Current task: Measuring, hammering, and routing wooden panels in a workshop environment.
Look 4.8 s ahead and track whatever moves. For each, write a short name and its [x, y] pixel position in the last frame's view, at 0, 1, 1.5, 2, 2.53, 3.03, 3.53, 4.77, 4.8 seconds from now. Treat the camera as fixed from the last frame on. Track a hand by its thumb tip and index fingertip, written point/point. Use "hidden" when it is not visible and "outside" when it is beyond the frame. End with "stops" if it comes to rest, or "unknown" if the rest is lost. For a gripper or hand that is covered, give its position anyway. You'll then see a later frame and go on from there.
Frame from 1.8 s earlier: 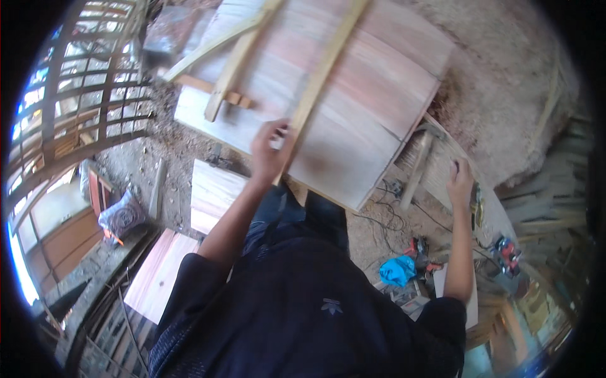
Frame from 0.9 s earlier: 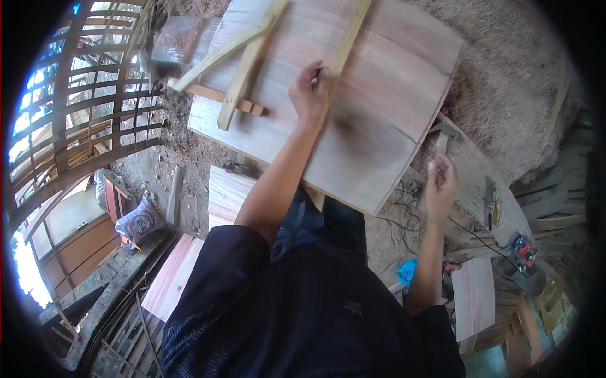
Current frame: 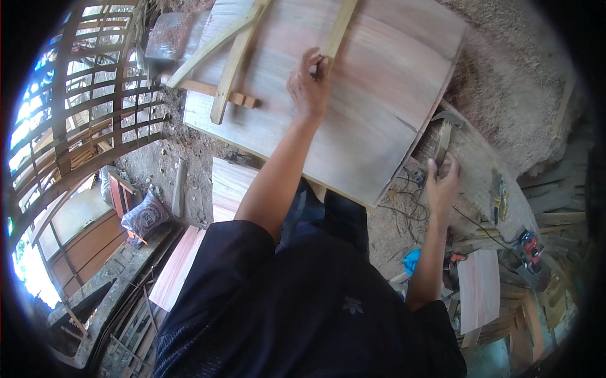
long wooden strip: [328, 59] [334, 51] [336, 51] [337, 52] [339, 53] [334, 65] [335, 63] [341, 16] [341, 14]
claw hammer with wooden handle: [442, 146] [361, 59] [362, 66] [358, 66] [363, 64] [378, 65] [376, 62] [418, 100] [418, 100]
left hand: [325, 60]/[315, 48] [324, 61]/[309, 41] [324, 62]/[311, 41] [328, 63]/[310, 41] [323, 64]/[308, 37] [329, 70]/[305, 47] [329, 76]/[323, 70] [341, 22]/[333, 17] [342, 20]/[333, 16]
right hand: [434, 160]/[449, 154] [373, 90]/[375, 76] [373, 93]/[377, 82] [368, 93]/[372, 80] [371, 91]/[375, 78] [383, 93]/[389, 85] [382, 90]/[386, 81] [420, 123]/[419, 123] [420, 123]/[419, 122]

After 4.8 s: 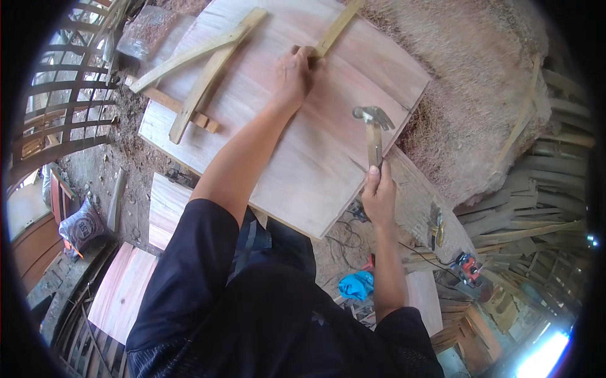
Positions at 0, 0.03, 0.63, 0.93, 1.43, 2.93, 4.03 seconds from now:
long wooden strip: [318, 52] [319, 50] [310, 62] [304, 68] [359, 115] [360, 199] [365, 208]
claw hammer with wooden handle: [374, 145] [374, 144] [368, 116] [383, 133] [423, 175] [408, 189] [415, 185]
left hand: [321, 61]/[314, 54] [321, 59]/[315, 53] [312, 74]/[302, 62] [291, 93]/[291, 89] [307, 140]/[315, 146] [325, 206]/[316, 219] [338, 205]/[322, 220]
right hand: [374, 166]/[373, 165] [374, 166]/[373, 165] [367, 142]/[367, 136] [380, 156]/[376, 154] [415, 199]/[408, 196] [406, 205]/[407, 202] [417, 198]/[413, 198]

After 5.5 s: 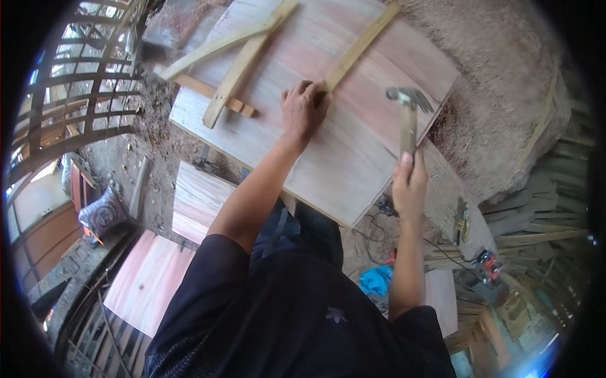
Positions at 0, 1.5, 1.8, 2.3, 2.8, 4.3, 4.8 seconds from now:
long wooden strip: [331, 81] [389, 89] stops
claw hammer with wooden handle: [408, 128] [427, 221] [433, 258] [434, 243] [366, 132] [451, 219] [450, 199]
left hand: [329, 96]/[324, 85] [381, 123]/[382, 105] [427, 177]/[427, 169] [414, 184]/[418, 178] [265, 152]/[266, 144] [426, 207]/[425, 195] [437, 189]/[450, 159]
right hand: [407, 155]/[403, 153] [415, 232]/[418, 229] [421, 265]/[419, 260] [419, 254]/[420, 248] [350, 155]/[361, 153] [431, 216]/[438, 219] [440, 203]/[449, 205]

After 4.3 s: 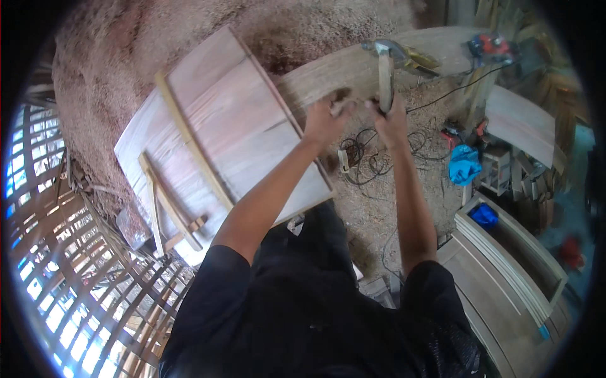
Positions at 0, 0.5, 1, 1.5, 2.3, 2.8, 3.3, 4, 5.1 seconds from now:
claw hammer with wooden handle: [385, 77] [372, 65] [421, 106] [394, 96] [394, 102] [392, 103] [421, 117] [430, 124] [417, 103]
left hand: [352, 105]/[343, 98] [355, 76]/[327, 49] [363, 81]/[329, 48] [362, 79]/[328, 47] [363, 77]/[327, 47] [366, 76]/[328, 47] [362, 80]/[351, 56] [372, 83]/[370, 71] [267, 164]/[260, 160]
right hand: [368, 101]/[380, 93] [372, 79]/[381, 69] [410, 118]/[414, 114] [397, 116]/[400, 110] [399, 119]/[401, 114] [394, 120]/[397, 114] [418, 137]/[425, 126] [432, 137]/[431, 135] [419, 120]/[417, 129]

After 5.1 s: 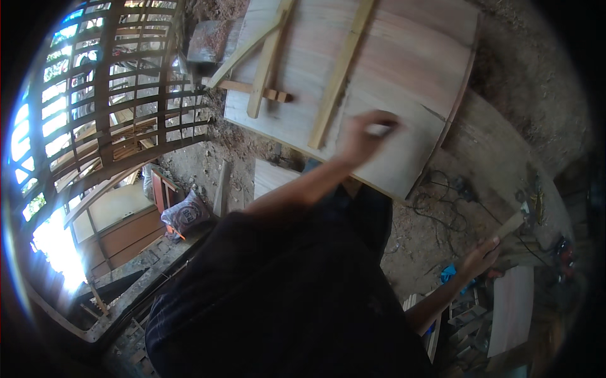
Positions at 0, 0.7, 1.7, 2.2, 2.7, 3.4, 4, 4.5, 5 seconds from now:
long wooden strip: [343, 64] [349, 67] [390, 37] [386, 38] [387, 39] [389, 37] [386, 33] [389, 30] [387, 21]
claw hammer with wooden handle: [509, 226] [451, 145] [470, 179] [463, 174] [459, 174] [400, 101] [424, 109] [460, 161] [402, 98]
left hand: [396, 129]/[396, 119] [324, 113]/[324, 109] [375, 62]/[373, 56] [376, 77]/[376, 74] [378, 81]/[380, 71] [383, 83]/[381, 61] [381, 81]/[380, 59] [397, 37]/[380, 22] [402, 22]/outside
right hand: [499, 236]/[488, 236] [436, 169]/[441, 169] [450, 195]/[450, 198] [447, 191]/[446, 194] [445, 192]/[448, 192] [404, 130]/[412, 122] [420, 142]/[429, 138] [448, 188]/[453, 184] [413, 134]/[419, 127]

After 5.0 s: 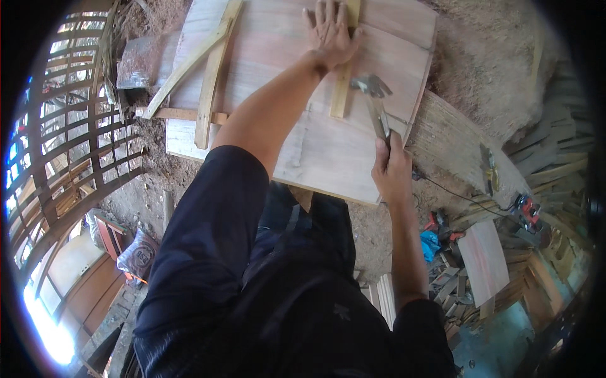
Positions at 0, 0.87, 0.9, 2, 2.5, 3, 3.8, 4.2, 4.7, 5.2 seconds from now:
long wooden strip: [350, 28] [357, 37] [359, 36] [290, 74] [305, 69] [300, 74] [300, 74] [300, 74] hidden hidden
claw hammer with wooden handle: [378, 113] [406, 103] [405, 107] [455, 159] [454, 173] [454, 173] [454, 173] [454, 173] hidden hidden
corded handheld trim router: [410, 172] [410, 172] [410, 172] [410, 172] [410, 172] [410, 172] [410, 172] [410, 172] [407, 167] [418, 218]
left hand: [367, 30]/[350, 5] [367, 31]/[354, 5] [369, 30]/[355, 5] [284, 108]/[277, 87] [304, 98]/[295, 76] [269, 96]/[271, 83] [223, 138]/[224, 140] [235, 200]/[229, 197] [259, 211]/[252, 209] [263, 212]/[257, 208]
right hand: [386, 146]/[391, 139] [399, 131]/[409, 118] [401, 136]/[410, 122] [446, 165]/[458, 165] [432, 209]/[445, 210] [295, 257]/[298, 258] [334, 253]/[336, 254] [399, 212]/[393, 212] [409, 162]/[409, 164] [415, 211]/[417, 216]

